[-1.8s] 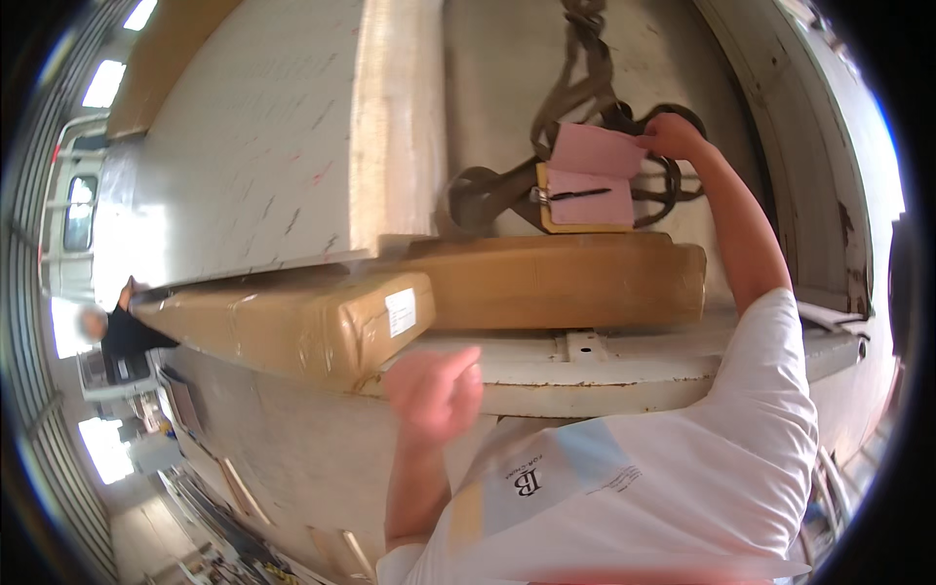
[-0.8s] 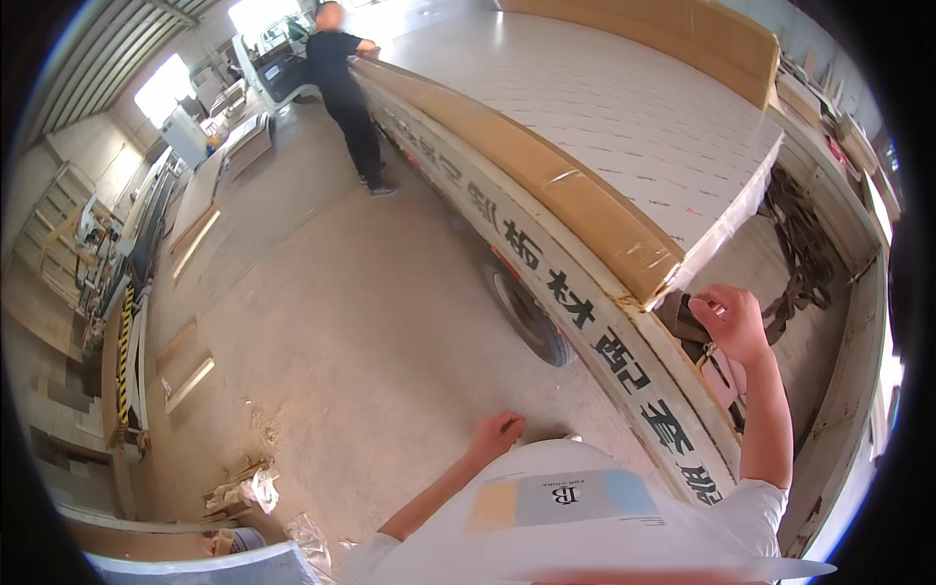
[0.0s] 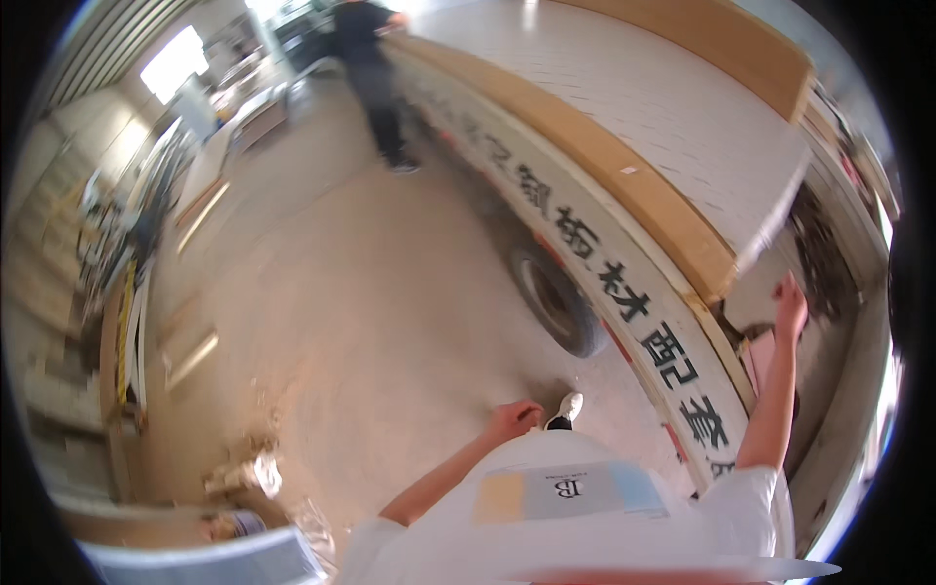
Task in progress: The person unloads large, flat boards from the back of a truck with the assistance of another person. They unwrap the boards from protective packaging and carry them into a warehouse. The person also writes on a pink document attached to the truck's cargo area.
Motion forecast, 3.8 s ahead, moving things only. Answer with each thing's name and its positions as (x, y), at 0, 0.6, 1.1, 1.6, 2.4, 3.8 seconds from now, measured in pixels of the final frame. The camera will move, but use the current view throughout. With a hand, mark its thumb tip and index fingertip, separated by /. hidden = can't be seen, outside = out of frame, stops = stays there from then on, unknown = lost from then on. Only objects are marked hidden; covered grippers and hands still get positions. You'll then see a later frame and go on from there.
left hand: (532, 413)/(536, 411) (539, 408)/(541, 406) (549, 404)/(551, 403) (545, 403)/(547, 403) (568, 377)/(567, 378) (706, 231)/(728, 218)
right hand: (788, 273)/(779, 292) (770, 266)/(762, 286) (764, 266)/(755, 288) (760, 265)/(750, 284) (758, 269)/(746, 284) (717, 253)/(740, 248)

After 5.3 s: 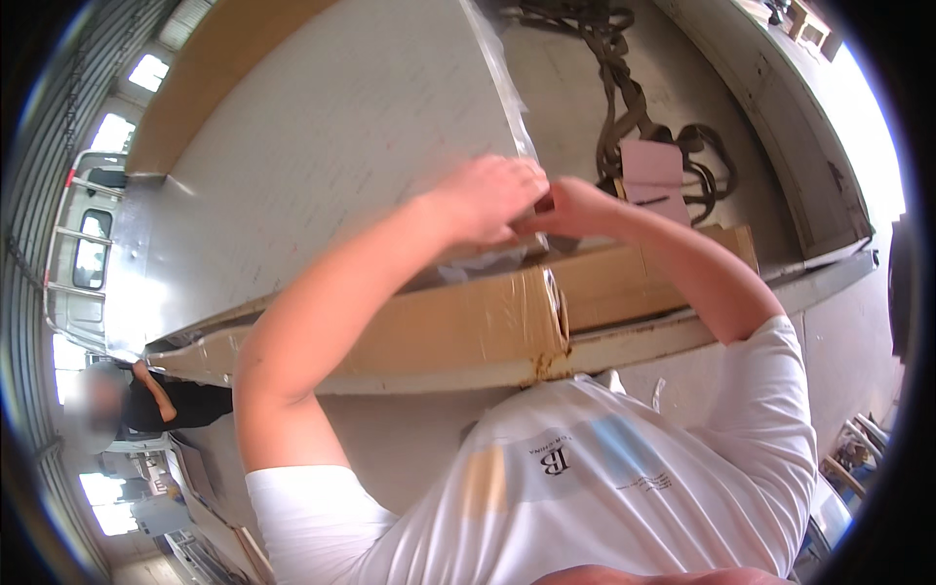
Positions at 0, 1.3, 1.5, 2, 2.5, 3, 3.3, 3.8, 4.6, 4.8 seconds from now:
large grey board with printed protective film: (285, 161) (282, 153) (277, 154) (281, 177) (268, 168) (264, 168) (266, 170) (251, 168) (258, 294) (266, 322)
left hand: (512, 226)/(539, 187) (515, 232)/(495, 207) (522, 251)/(498, 233) (537, 288)/(514, 282) (554, 285)/(524, 275) (565, 281)/(530, 266) (564, 280)/(530, 270) (615, 261)/(571, 254) (666, 537)/(635, 530) (645, 574)/(619, 566)
right hand: (526, 230)/(547, 224) (518, 226)/(540, 249) (519, 157)/(492, 206) (504, 182)/(478, 204) (512, 166)/(486, 191) (534, 171)/(513, 194) (528, 174)/(513, 201) (552, 134)/(528, 163) (657, 456)/(625, 482) (638, 507)/(610, 520)

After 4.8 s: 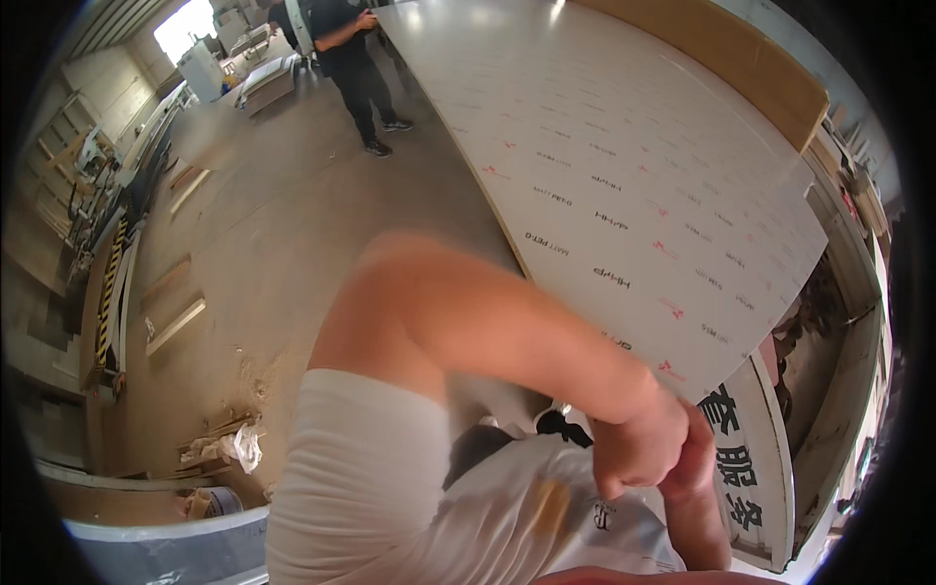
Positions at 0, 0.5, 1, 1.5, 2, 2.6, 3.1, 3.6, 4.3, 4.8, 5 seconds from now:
large grey board with printed protective film: (585, 102) (583, 121) (623, 150) (568, 157) (532, 168) (526, 171) (495, 152) (471, 151) (577, 140) (576, 154) (570, 166)
left hand: (625, 477)/(614, 445) (621, 474)/(608, 463) (626, 436)/(625, 414) (667, 431)/(665, 417) (608, 475)/(612, 466) (537, 497)/(574, 467) (610, 485)/(622, 463) (631, 493)/(641, 471) (601, 476)/(605, 459) (604, 476)/(602, 461) (600, 484)/(597, 469)
right hand: (692, 397)/(663, 390) (731, 319)/(705, 302) (715, 314)/(697, 298) (734, 329)/(717, 312) (713, 360)/(692, 338) (715, 358)/(695, 335) (727, 357)/(702, 337) (734, 366)/(711, 349) (711, 378)/(697, 362) (719, 369)/(704, 354) (740, 349)/(723, 338)

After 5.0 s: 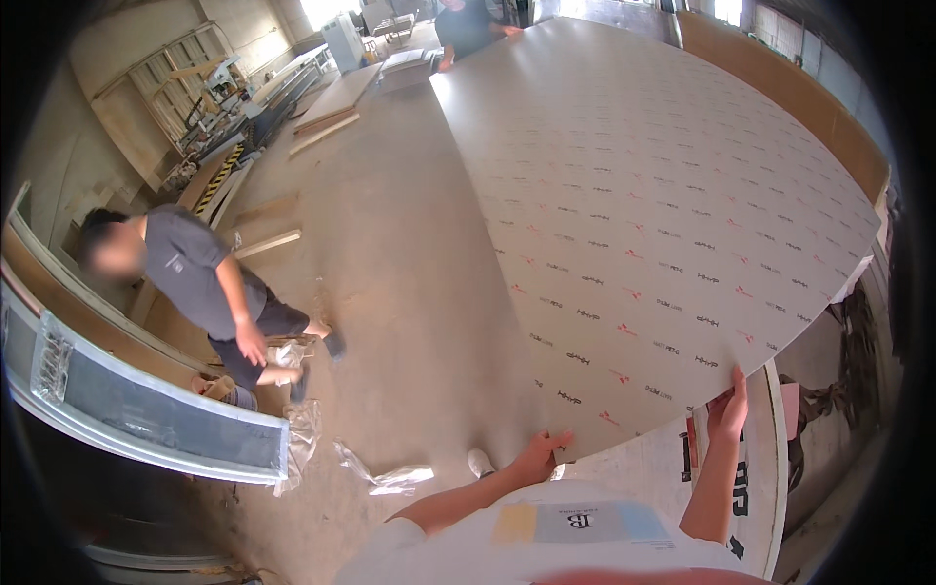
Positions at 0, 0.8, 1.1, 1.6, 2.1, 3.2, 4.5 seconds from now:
large grey board with printed protective film: (614, 168) (585, 185) (556, 178) (418, 152) (371, 137) (353, 99) (339, 90)
left hand: (575, 447)/(578, 437) (553, 452)/(565, 438) (475, 397)/(486, 387) (348, 354)/(355, 348) (325, 289)/(334, 284) (304, 186)/(313, 186) (299, 157)/(306, 160)
right hand: (740, 369)/(729, 359) (686, 354)/(678, 352) (651, 327)/(642, 322) (656, 226)/(652, 228) (496, 209)/(488, 218) (411, 147)/(409, 154) (387, 124)/(385, 130)

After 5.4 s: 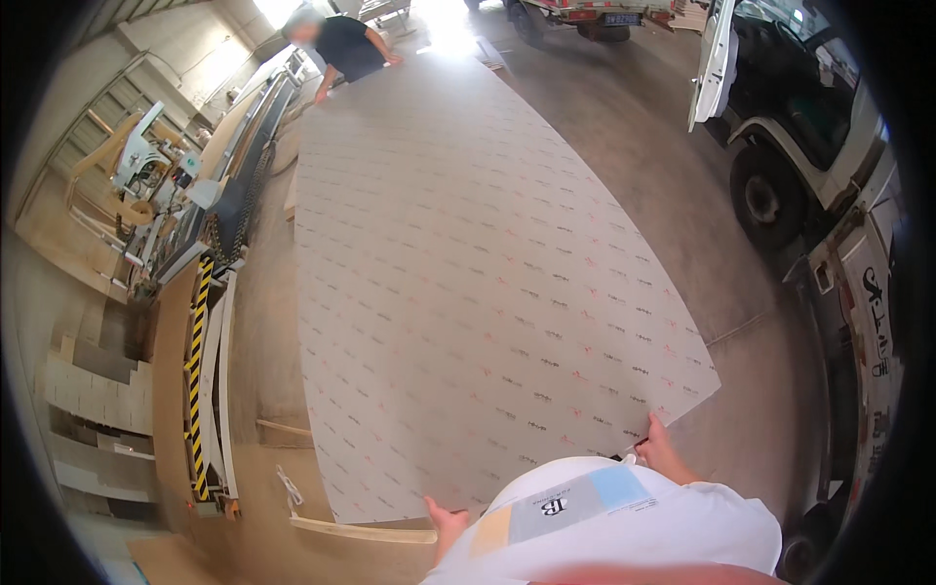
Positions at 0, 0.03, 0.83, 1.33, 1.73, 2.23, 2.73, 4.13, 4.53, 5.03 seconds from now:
large grey board with printed protective film: (446, 234) (445, 231) (438, 166) (448, 131) (437, 115) (445, 97) (453, 78) (444, 60) (452, 53) (458, 62)
left hand: (427, 498)/(440, 487) (427, 494)/(440, 484) (410, 383)/(422, 378) (431, 319)/(437, 321) (445, 295)/(439, 301) (425, 247)/(444, 252) (436, 193)/(450, 200) (424, 142)/(434, 147) (427, 128)/(436, 132) (442, 129)/(451, 136)
right hand: (652, 411)/(642, 414) (651, 410)/(641, 412) (612, 325)/(606, 329) (611, 247)/(609, 257) (603, 222)/(602, 231) (592, 191)/(594, 203) (587, 158)/(587, 170) (556, 117)/(560, 126) (543, 99)/(544, 106) (544, 98)/(544, 106)

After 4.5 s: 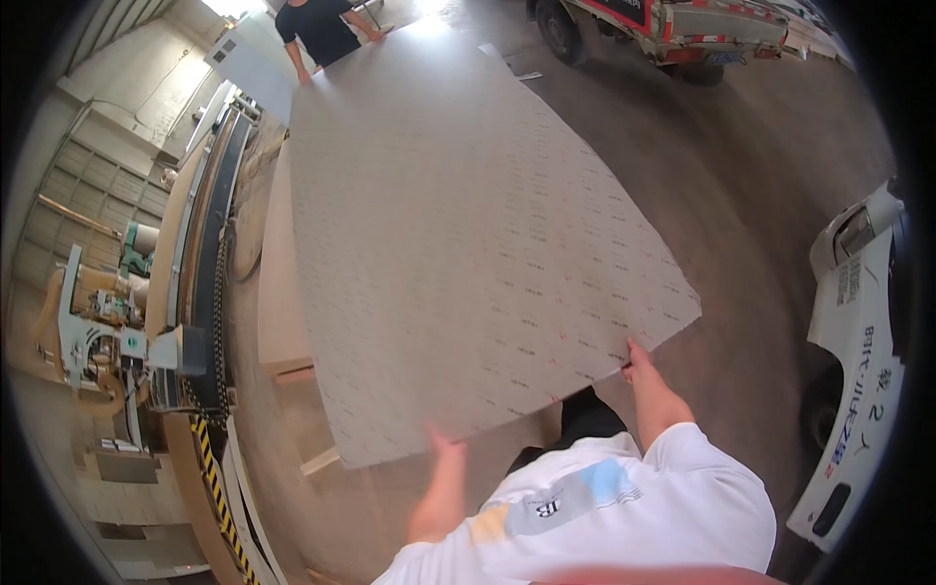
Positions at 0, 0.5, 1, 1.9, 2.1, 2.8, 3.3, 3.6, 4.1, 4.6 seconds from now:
large grey board with printed protective film: (446, 197) (457, 189) (481, 208) (471, 167) stops
left hand: (424, 425)/(440, 416) (446, 376)/(462, 375) (460, 344)/(473, 343) (501, 337)/(504, 342) (523, 345)/(524, 350) (479, 405)/(476, 407) (555, 483)/(552, 477) (619, 563)/(617, 557) outside outside
right hand: (629, 335)/(626, 340) (623, 295)/(617, 303) (617, 281)/(614, 289) (589, 336)/(595, 342) (608, 340)/(610, 352) (579, 525)/(581, 518) outside outside outside outside

